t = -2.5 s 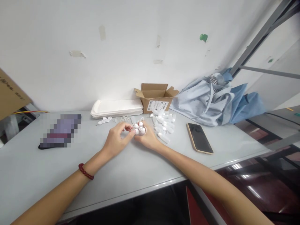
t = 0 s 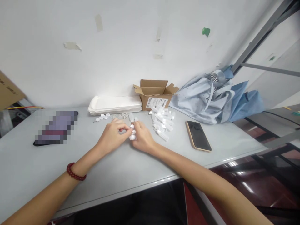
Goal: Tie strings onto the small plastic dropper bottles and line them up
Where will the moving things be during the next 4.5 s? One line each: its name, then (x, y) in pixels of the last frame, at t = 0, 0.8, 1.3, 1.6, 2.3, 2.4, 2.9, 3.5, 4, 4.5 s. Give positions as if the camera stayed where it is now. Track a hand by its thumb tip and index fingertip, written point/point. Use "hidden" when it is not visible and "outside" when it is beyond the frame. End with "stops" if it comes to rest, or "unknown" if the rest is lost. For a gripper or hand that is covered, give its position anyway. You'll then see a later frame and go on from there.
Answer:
bunch of small plastic dropper bottles with strings: (133, 132) (131, 129) (132, 131) (132, 130) (136, 129) (136, 129) (143, 123) (139, 127) stops
left hand: (131, 129)/(130, 135) (123, 122)/(121, 128) (129, 125)/(127, 130) (128, 125)/(126, 131) (130, 128)/(129, 131) (129, 128)/(129, 131) (125, 125)/(127, 126) (134, 131)/(133, 132) (132, 128)/(124, 135) (133, 129)/(132, 133)
right hand: (133, 137)/(131, 129) (134, 135)/(132, 128) (137, 137)/(132, 129) (139, 135)/(132, 128) (142, 134)/(134, 125) (142, 133)/(134, 124) (143, 131)/(142, 126) (138, 138)/(137, 135) (137, 138)/(137, 132) (137, 137)/(138, 132)

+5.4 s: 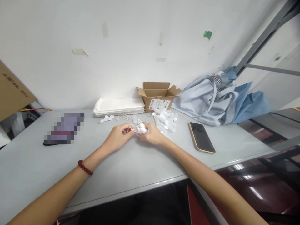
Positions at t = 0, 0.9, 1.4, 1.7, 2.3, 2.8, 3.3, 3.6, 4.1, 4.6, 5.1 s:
bunch of small plastic dropper bottles with strings: (141, 129) (139, 131) (137, 138) (137, 139) (135, 138) stops
left hand: (136, 131)/(135, 134) (134, 129)/(133, 131) (136, 138)/(135, 142) (134, 134)/(135, 140) (131, 133)/(128, 139) (133, 131)/(132, 136) (134, 131)/(130, 137) (134, 132)/(132, 136) (133, 133)/(132, 136) (136, 131)/(131, 137) (132, 132)/(129, 138)
right hand: (141, 138)/(141, 133) (140, 142)/(134, 132) (140, 151)/(132, 137) (138, 150)/(131, 137) (137, 148)/(135, 135) (136, 146)/(136, 133) stops

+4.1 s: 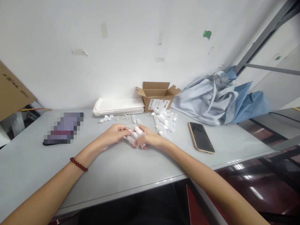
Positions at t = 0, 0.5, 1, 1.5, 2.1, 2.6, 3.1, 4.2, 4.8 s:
handful of small white bottle caps: hidden hidden hidden hidden hidden (113, 123) (119, 128) (123, 133) (121, 131)
left hand: (132, 133)/(131, 136) (135, 131)/(130, 137) (131, 132)/(128, 138) (130, 132)/(126, 139) (132, 133)/(127, 139) (119, 118)/(118, 122) (132, 129)/(133, 127) (136, 135)/(133, 136) (133, 132)/(132, 135)

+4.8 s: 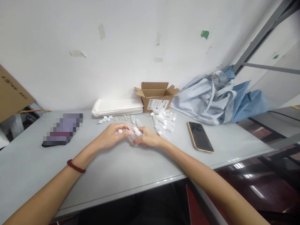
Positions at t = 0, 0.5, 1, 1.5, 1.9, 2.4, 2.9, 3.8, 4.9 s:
left hand: (132, 132)/(131, 135) (132, 130)/(126, 138) (133, 130)/(127, 137) (133, 130)/(130, 135) (133, 132)/(128, 138) (127, 125)/(126, 128) (134, 134)/(135, 134) (130, 127)/(121, 137) (132, 129)/(129, 132)
right hand: (132, 144)/(134, 139) (132, 144)/(135, 140) (132, 145)/(134, 139) (132, 144)/(134, 139) (131, 145)/(133, 139) (132, 139)/(136, 133) (132, 146)/(131, 137) (136, 140)/(134, 136) (137, 139)/(136, 135)

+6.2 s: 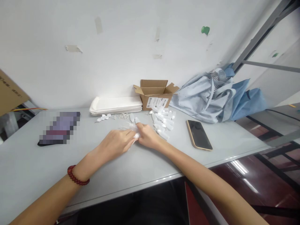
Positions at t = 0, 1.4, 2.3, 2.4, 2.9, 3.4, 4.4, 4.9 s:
bunch of small plastic dropper bottles with strings: (134, 130) (133, 129) (133, 128) (134, 127) (136, 123) (138, 122) (139, 121) (140, 121)
handful of small white bottle caps: hidden (126, 143) (123, 141) (125, 140) (124, 135) (91, 123) (98, 125) (98, 125)
left hand: (135, 138)/(130, 142) (137, 132)/(133, 143) (133, 131)/(132, 140) (136, 131)/(131, 139) (129, 132)/(126, 135) (92, 117)/(91, 115) (94, 114)/(98, 114) (97, 118)/(97, 119)
right hand: (138, 137)/(136, 132) (138, 135)/(137, 129) (137, 134)/(137, 128) (138, 134)/(138, 128) (142, 129)/(140, 123) (143, 128)/(143, 123) (140, 127)/(143, 125) (138, 127)/(142, 125)

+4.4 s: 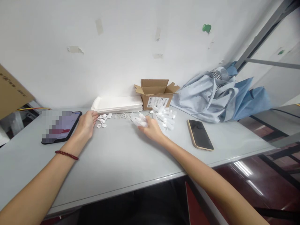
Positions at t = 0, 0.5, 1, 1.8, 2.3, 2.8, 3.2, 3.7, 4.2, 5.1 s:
bunch of small plastic dropper bottles with strings: (140, 121) (141, 121) (140, 122) (139, 122) (137, 127) (136, 128) (134, 130) (135, 130) (138, 127) (136, 126)
handful of small white bottle caps: (101, 124) (101, 124) (101, 120) (101, 120) (98, 120) (94, 120) stops
left hand: (95, 113)/(99, 113) (99, 118)/(98, 118) (105, 125)/(100, 119) (104, 125)/(96, 116) (115, 114)/(114, 119) (131, 127)/(132, 122) (134, 127)/(132, 117) (131, 123)/(132, 126) (122, 116)/(120, 122) (130, 120)/(128, 137)
right hand: (140, 126)/(143, 124) (139, 127)/(142, 124) (138, 129)/(141, 125) (136, 130)/(140, 126) (133, 135)/(138, 132) (131, 135)/(134, 134) (131, 138)/(131, 132) (130, 138)/(135, 134) (136, 132)/(140, 131) (140, 130)/(140, 125)

